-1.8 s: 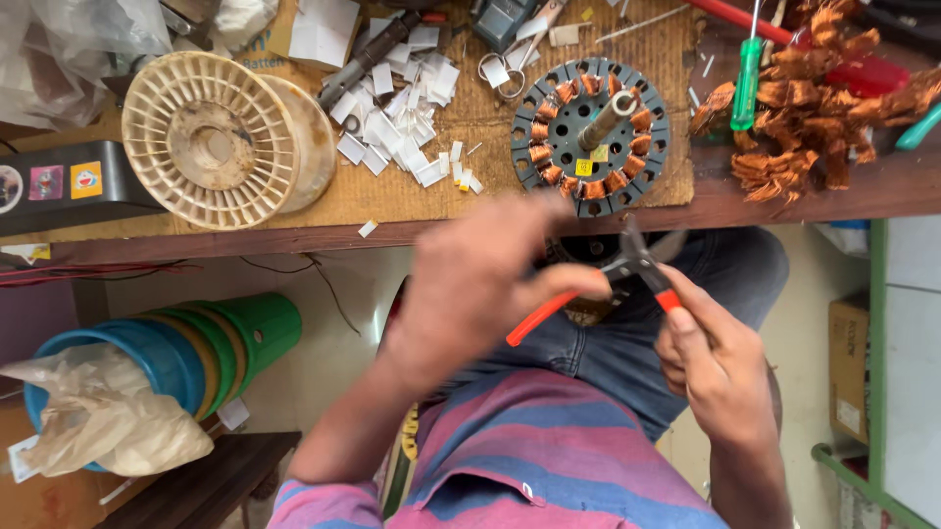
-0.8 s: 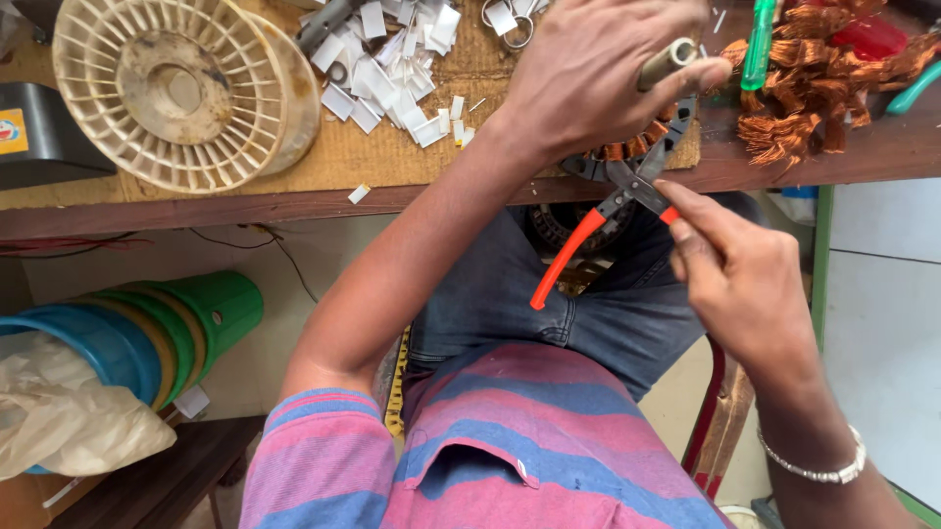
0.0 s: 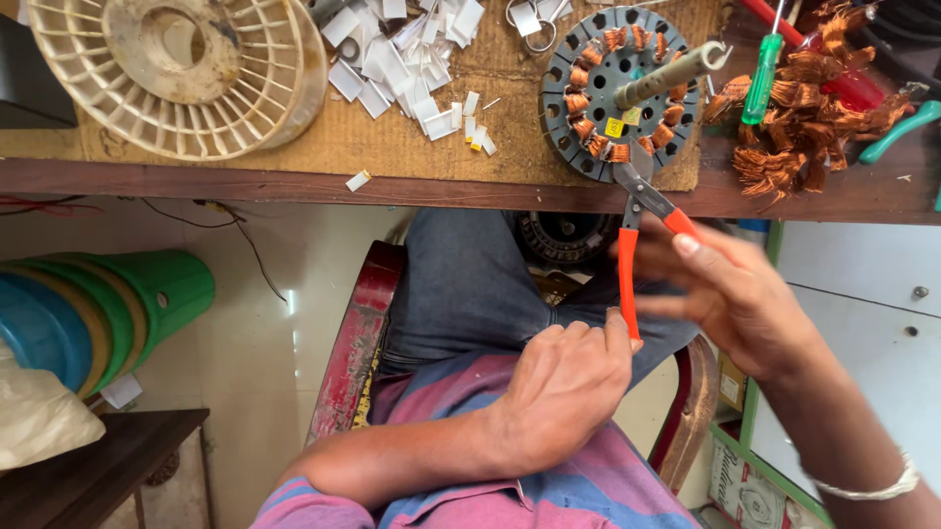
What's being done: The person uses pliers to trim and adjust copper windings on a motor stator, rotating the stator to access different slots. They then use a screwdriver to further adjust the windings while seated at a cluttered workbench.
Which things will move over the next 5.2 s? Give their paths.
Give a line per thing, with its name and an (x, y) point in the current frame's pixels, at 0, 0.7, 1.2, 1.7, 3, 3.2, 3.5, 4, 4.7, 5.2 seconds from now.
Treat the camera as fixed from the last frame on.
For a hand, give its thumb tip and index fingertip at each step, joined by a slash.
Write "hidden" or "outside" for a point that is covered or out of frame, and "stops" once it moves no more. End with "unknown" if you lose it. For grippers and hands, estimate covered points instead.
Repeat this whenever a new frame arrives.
orange-handled cutters: (644, 210) (656, 223) (801, 61) outside stops
motor stator with shaft: (619, 97) (647, 121) (647, 122) (680, 127) (796, 409) (770, 401) (779, 375) (797, 365) (805, 402) outside
cream plastic spool: (179, 51) (179, 51) (179, 51) (179, 51) (179, 51) (179, 51) (179, 51) (179, 51) (527, 177) (597, 120)
steel ball bearing: hidden hidden hidden hidden (625, 123) (617, 107) (589, 57) (641, 10) stops
left hand: (633, 350)/(615, 316) (743, 122)/(738, 20) (697, 164)/(704, 94) (771, 146)/(726, 96) (644, 195)/(710, 102) (647, 170)/(714, 83) (636, 126)/(686, 29) (281, 133)/(158, 105) (439, 228)/(412, 160) (518, 95)/(526, 57)
right hand: (686, 240)/(641, 225) (652, 279)/(621, 272) (784, 114)/(836, 62) (869, 132)/(849, 121) (844, 417)/(833, 362) (817, 442)/(797, 374) (823, 441)/(806, 361) (843, 385)/(812, 308) (858, 418)/(831, 336) (867, 329)/(880, 229)

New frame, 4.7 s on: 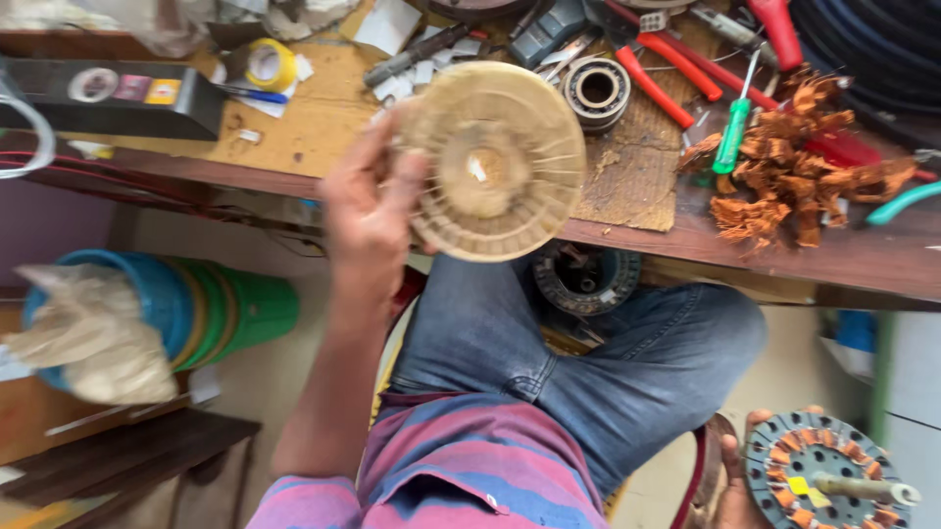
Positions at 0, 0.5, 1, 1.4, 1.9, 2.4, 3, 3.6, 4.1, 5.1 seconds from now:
motor stator with shaft: (820, 482) (888, 314) (516, 93) (538, 110) (600, 112) (631, 106) (593, 146) (598, 139) stops
cream plastic spool: (488, 162) (562, 141) (500, 140) (511, 162) (524, 189) (537, 214) stops
teal-handled long-nose pliers: (912, 200) (912, 200) (912, 200) (912, 200) outside outside (745, 271) (711, 243) (736, 246) outside
copper coil: hidden hidden hidden hidden hidden (662, 192) (662, 192) (662, 192) (667, 194) (902, 198)
left hand: (395, 158)/(387, 115) (479, 97)/(498, 83) (428, 77)/(499, 47) (492, 97)/(503, 53) (514, 115)/(528, 81) (428, 74)/(514, 102) (664, 51)/(636, 64) (664, 55)/(617, 67) (658, 57)/(618, 69) (658, 40)/(628, 57)
right hand: (867, 490)/(842, 398) (780, 308)/(811, 233) (483, 176)/(472, 32) (619, 373)/(603, 322) (886, 197)/(894, 158) (938, 204)/outside (765, 280)/(750, 214) (685, 212)/(681, 146) (714, 266)/(704, 191) outside

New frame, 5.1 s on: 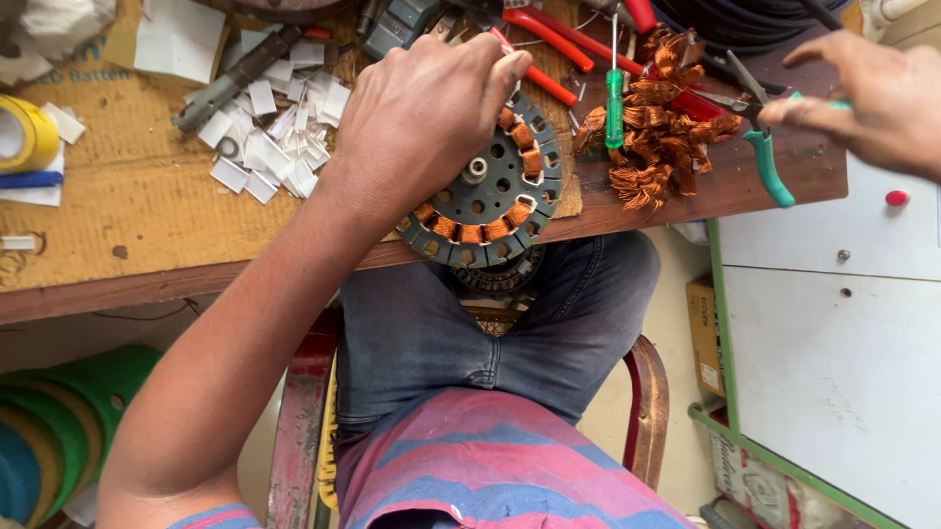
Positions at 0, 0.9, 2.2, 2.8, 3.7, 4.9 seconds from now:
motor stator with shaft: (476, 176) (487, 184) (495, 188) (480, 202) (483, 202) (482, 189)
teal-handled long-nose pliers: (760, 118) (591, 243) hidden (790, 116) hidden hidden
copper coil: (518, 215) (518, 215) (714, 279) hidden hidden hidden
left hand: (510, 60)/(476, 71) (506, 77)/(468, 88) (509, 88)/(492, 90) (507, 75)/(494, 88) (519, 66)/(495, 90) (535, 57)/(486, 95)
right hand: (783, 123)/(814, 78) (621, 267)/(603, 213) (697, 305)/(710, 258) (791, 123)/(759, 90) unknown

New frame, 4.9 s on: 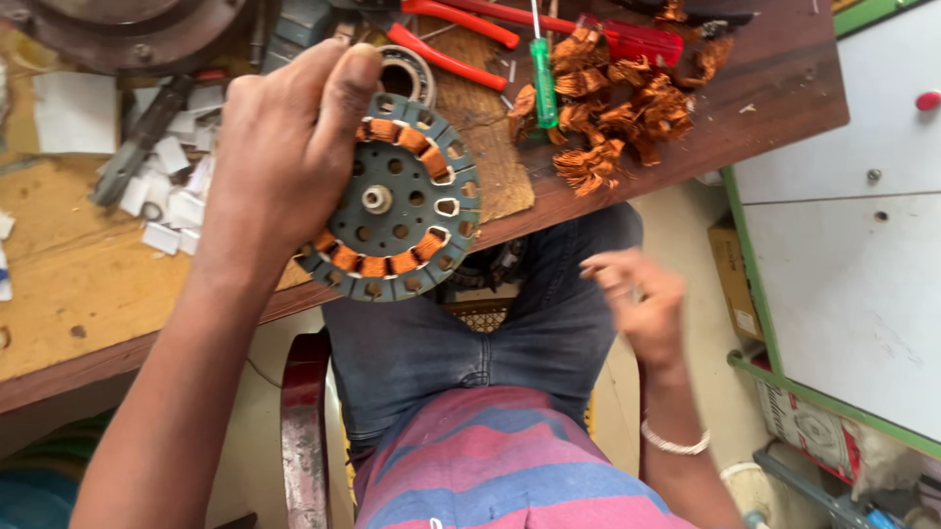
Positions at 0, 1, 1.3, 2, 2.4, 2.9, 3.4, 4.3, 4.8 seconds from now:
motor stator with shaft: (379, 198) (412, 175) (419, 170) (303, 249) (303, 249) (303, 249) (366, 213) (388, 192) (365, 191)
teal-handled long-nose pliers: hidden hidden hidden (615, 343) (642, 385) (584, 305) (519, 294) (556, 281) (627, 173)
copper coil: (428, 245) (428, 245) (428, 245) (428, 245) (428, 245) (428, 245) (428, 245) (474, 235) hidden
right hand: (608, 266)/(597, 263) (476, 277)/(506, 255) (479, 278)/(475, 251) (739, 389)/(729, 361) (647, 382)/(619, 331) (608, 350)/(590, 294) (519, 333)/(503, 279) (557, 327)/(542, 291) (584, 194)/(601, 186)

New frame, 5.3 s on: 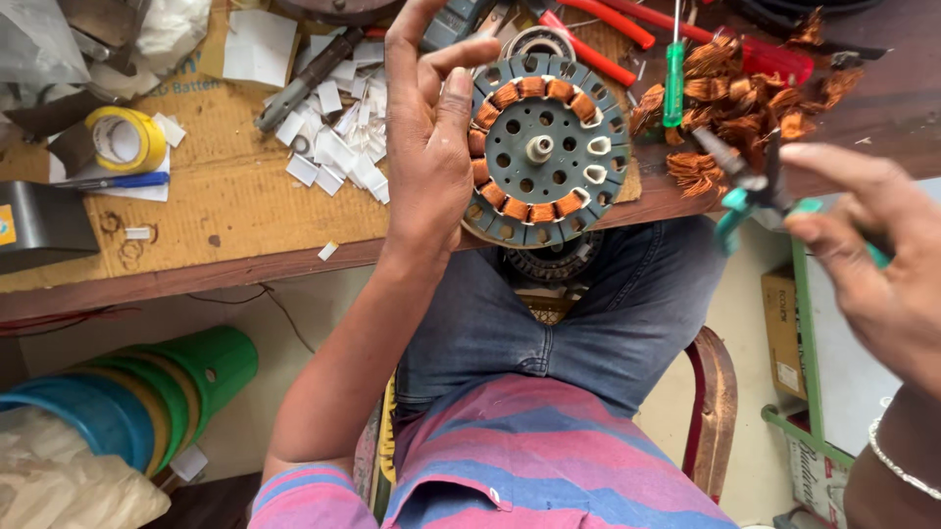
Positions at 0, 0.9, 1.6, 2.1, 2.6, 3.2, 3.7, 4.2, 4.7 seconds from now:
teal-handled long-nose pliers: (765, 198) (627, 263) (686, 235) (840, 137) (646, 265) (637, 230) (647, 251) (770, 156) (773, 199)
copper coil: (569, 204) (569, 204) (712, 143) hidden hidden hidden hidden hidden hidden
copper coil: (543, 213) (543, 213) (543, 213) (543, 213) (543, 213) (543, 213) (579, 203) hidden hidden
left hand: (460, 86)/(436, 12) (507, 49)/outside (493, 62)/(507, 29) (469, 86)/(435, 16) (542, 93)/(525, 22) (537, 100)/outside (522, 100)/(448, 10) (486, 93)/(412, 29) (523, 71)/outside
right hand: (793, 220)/(800, 154) (631, 278)/(642, 223) (659, 252)/(649, 238) (856, 131)/(850, 106) (666, 296)/(654, 235) (664, 269)/(656, 215) (630, 287)/(636, 278) (734, 163)/(767, 157) (797, 234)/(789, 187)

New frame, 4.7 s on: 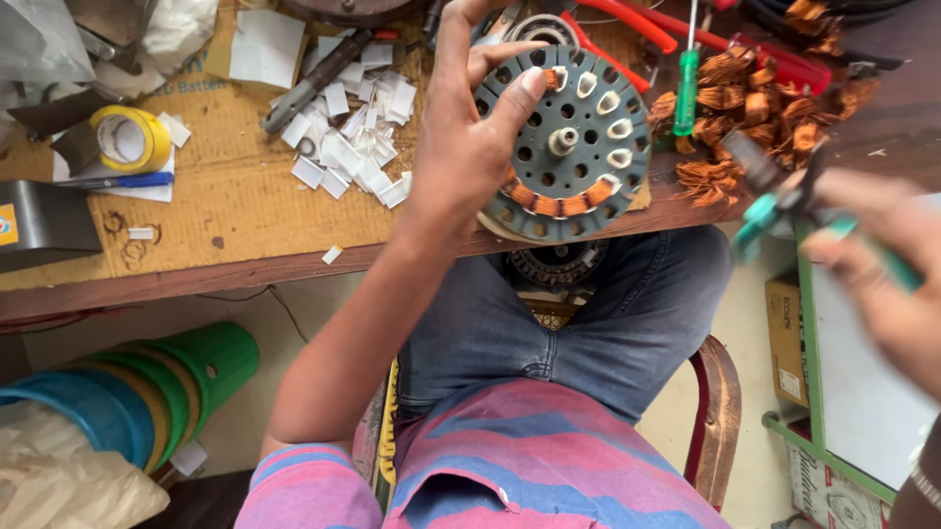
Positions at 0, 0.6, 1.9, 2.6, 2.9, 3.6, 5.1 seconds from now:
motor stator with shaft: (560, 143) (560, 155) (558, 161) (561, 154) (568, 145) (556, 156) (555, 146)
teal-handled long-nose pliers: (788, 206) (654, 257) (864, 206) (677, 275) (670, 251) (646, 249) (728, 238)
copper coil: (598, 193) (598, 193) (923, 144) hidden hidden hidden hidden
left hand: (541, 67)/outside (545, 113)/(537, 44) (535, 123)/outside (564, 80)/(562, 28) (566, 81)/outside (549, 84)/outside (558, 74)/(551, 45)
right hand: (811, 241)/(805, 194) (666, 283)/(672, 226) (817, 209)/(830, 204) (714, 306)/(704, 248) (697, 287)/(687, 227) (655, 275)/(655, 217) (766, 273)/(763, 208)

